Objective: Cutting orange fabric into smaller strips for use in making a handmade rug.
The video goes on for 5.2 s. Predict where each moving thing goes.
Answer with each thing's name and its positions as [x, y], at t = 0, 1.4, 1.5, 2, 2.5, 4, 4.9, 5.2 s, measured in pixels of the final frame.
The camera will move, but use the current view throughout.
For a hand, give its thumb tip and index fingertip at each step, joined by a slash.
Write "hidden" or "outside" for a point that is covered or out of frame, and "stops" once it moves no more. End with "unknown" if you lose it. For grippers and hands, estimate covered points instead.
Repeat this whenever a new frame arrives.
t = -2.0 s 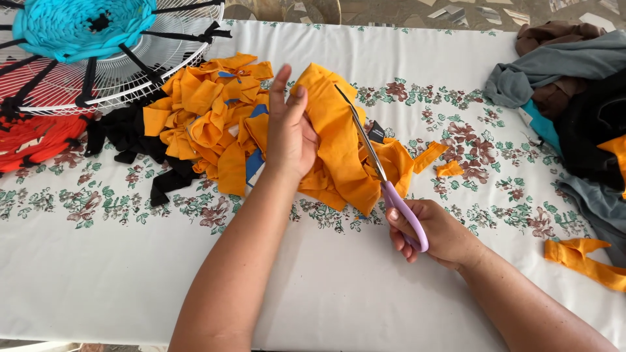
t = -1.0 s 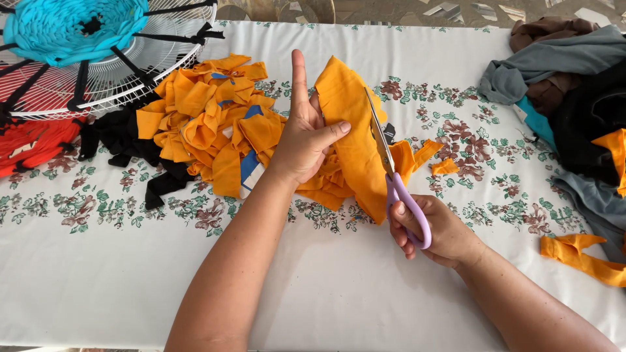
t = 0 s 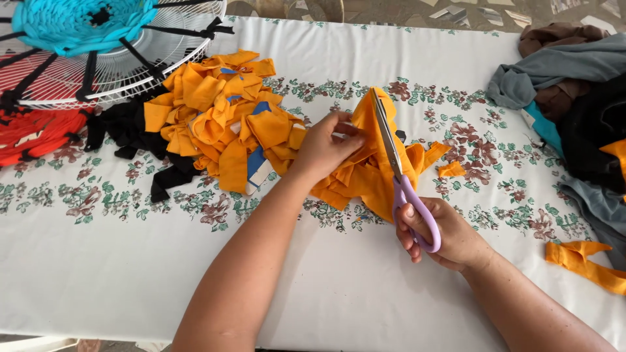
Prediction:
purple-handled scissors: [399, 178] [404, 172] [404, 171] [393, 179] [378, 189] [398, 184] [413, 167] [450, 138]
large orange fabric piece: [372, 158] [352, 157] [352, 157] [350, 149] [339, 145] [349, 150] [341, 147] [368, 164]
left hand: [364, 142]/[353, 120] [331, 103]/[335, 107] [334, 96]/[324, 120] [312, 72]/[317, 78] [318, 104]/[289, 94] [329, 120]/[325, 128] [273, 103]/[297, 90] [374, 158]/[388, 146]
right hand: [404, 204]/[405, 232] [409, 193]/[419, 219] [409, 192]/[418, 220] [397, 205]/[410, 226] [381, 221]/[398, 238] [416, 209]/[406, 236] [416, 201]/[413, 206] [421, 166]/[416, 173]

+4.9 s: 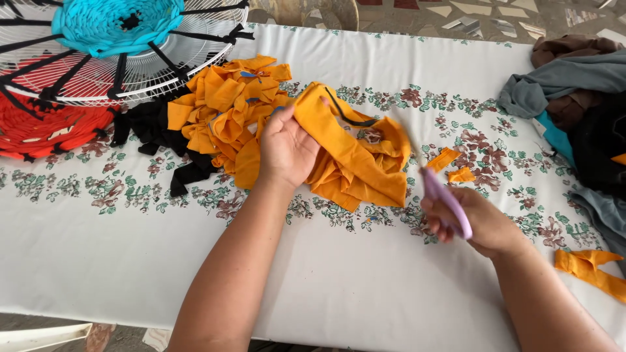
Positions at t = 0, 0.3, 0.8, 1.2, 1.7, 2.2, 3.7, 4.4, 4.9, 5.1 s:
purple-handled scissors: [426, 174] [465, 146] [488, 144] [478, 141] [500, 137] [388, 197] [399, 183] [393, 188] [402, 180] [401, 184]
large orange fabric piece: [354, 153] [382, 170] [387, 168] [394, 181] [399, 180] [343, 144] [367, 150] [351, 145] [364, 144] [358, 147]
left hand: [289, 109]/[312, 96] [388, 164]/[402, 152] [382, 160]/[388, 150] [395, 176]/[403, 150] [390, 163]/[408, 162] [300, 100]/[325, 96] [369, 170]/[373, 132] [363, 129]/[351, 111] [383, 156]/[377, 136] [344, 118]/[339, 97]
right hand: [428, 208]/[425, 213] [435, 173]/[429, 180] [430, 176]/[444, 181] [427, 180]/[435, 177] [440, 166]/[462, 163] [400, 221]/[398, 244] [399, 211]/[399, 232] [393, 218]/[398, 240] [406, 206]/[403, 234] [402, 210]/[404, 238]

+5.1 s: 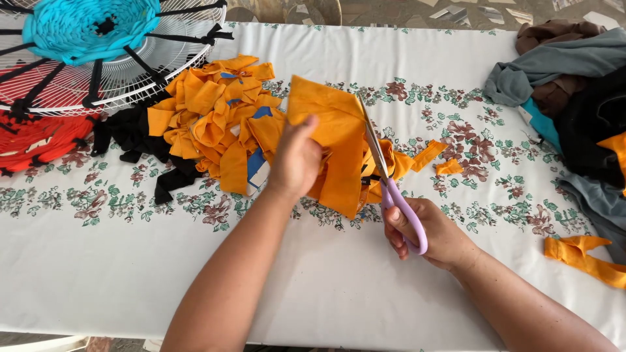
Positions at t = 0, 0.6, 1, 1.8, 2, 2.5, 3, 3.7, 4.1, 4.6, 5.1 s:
purple-handled scissors: [385, 180] [378, 179] [387, 177] [389, 172] [425, 159] [405, 171] [436, 154] [465, 145] [485, 143] [417, 156] [391, 175]
large orange fabric piece: [338, 145] [335, 143] [346, 145] [354, 161] [352, 164] [343, 162] [360, 191] [371, 188] [363, 164] [355, 157] [328, 148]
left hand: [323, 116]/[319, 95] [328, 130]/[310, 101] [347, 151]/[338, 115] [354, 142]/[327, 91] [320, 119]/[340, 93] [313, 102]/[347, 96] [383, 171]/[404, 163] [357, 149]/[349, 158] [387, 188]/[376, 206] [351, 150]/[355, 130] [288, 95]/[319, 89]
right hand: [387, 206]/[390, 234] [381, 207]/[388, 235] [395, 197]/[387, 228] [389, 198]/[389, 225] [392, 193]/[397, 195] [375, 221]/[381, 218] [387, 200]/[402, 189] [405, 182]/[421, 173] [419, 182]/[428, 166] [406, 190]/[391, 196] [385, 207]/[384, 215]

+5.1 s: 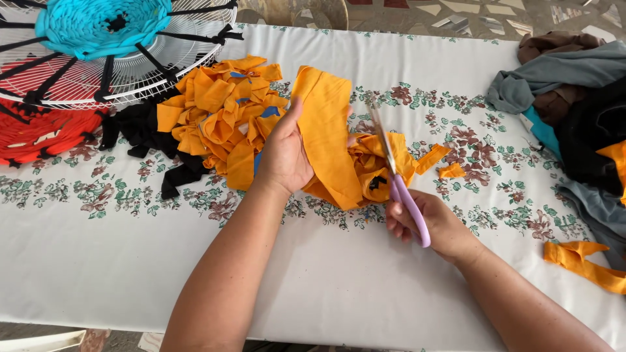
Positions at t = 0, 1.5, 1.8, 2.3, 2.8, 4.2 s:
purple-handled scissors: [395, 176] [475, 145] [549, 135] [493, 129] [372, 206] [379, 191]
large orange fabric piece: [335, 147] [381, 167] [393, 179] [372, 169] [350, 154] [353, 154]
left hand: [297, 93]/[327, 88] [388, 227]/[383, 209] [372, 165]/[355, 190] [347, 140]/[350, 148] [320, 114]/[321, 108] [335, 116]/[337, 102]
right hand: [389, 207]/[387, 215] [427, 187]/[421, 174] [469, 157]/[479, 148] [458, 150]/[447, 150] [400, 224]/[371, 264] [385, 217]/[387, 245]

